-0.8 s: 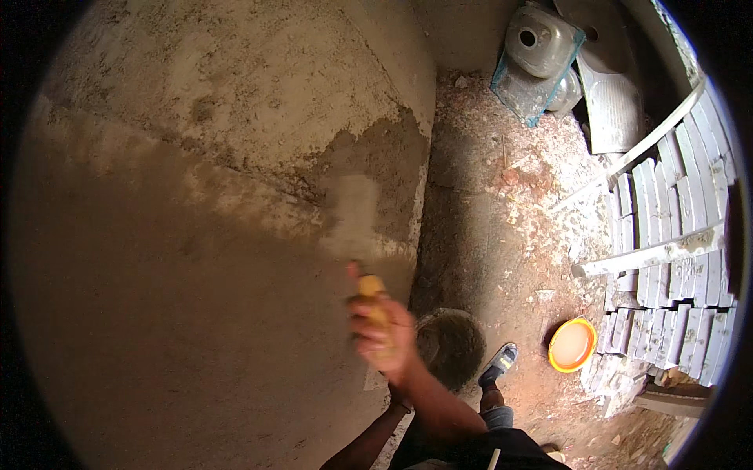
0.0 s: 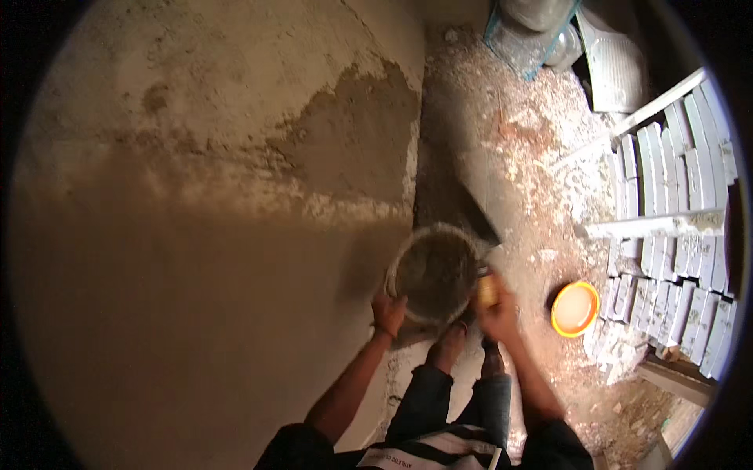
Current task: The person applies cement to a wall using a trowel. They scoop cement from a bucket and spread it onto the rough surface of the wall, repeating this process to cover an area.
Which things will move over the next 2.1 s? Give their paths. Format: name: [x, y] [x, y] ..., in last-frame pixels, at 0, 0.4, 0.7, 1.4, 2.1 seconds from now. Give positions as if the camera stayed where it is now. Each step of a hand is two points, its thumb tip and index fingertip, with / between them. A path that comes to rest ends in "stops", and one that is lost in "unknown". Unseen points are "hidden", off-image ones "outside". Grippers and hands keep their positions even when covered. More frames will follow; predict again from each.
trowel with yellow wooden handle: [480, 241] [462, 250] [467, 257] [480, 291] [493, 302]
white cement bucket: [435, 276] [459, 259] [467, 272] [498, 261] [513, 260]
left hand: [399, 300]/[389, 289] [417, 276]/[410, 246] [424, 276]/[422, 246] [458, 281]/[474, 245] [477, 280]/[505, 249]
right hand: [458, 300]/[467, 269] [481, 291]/[476, 261] [492, 292]/[485, 264] [492, 317]/[490, 298] [497, 300]/[493, 290]

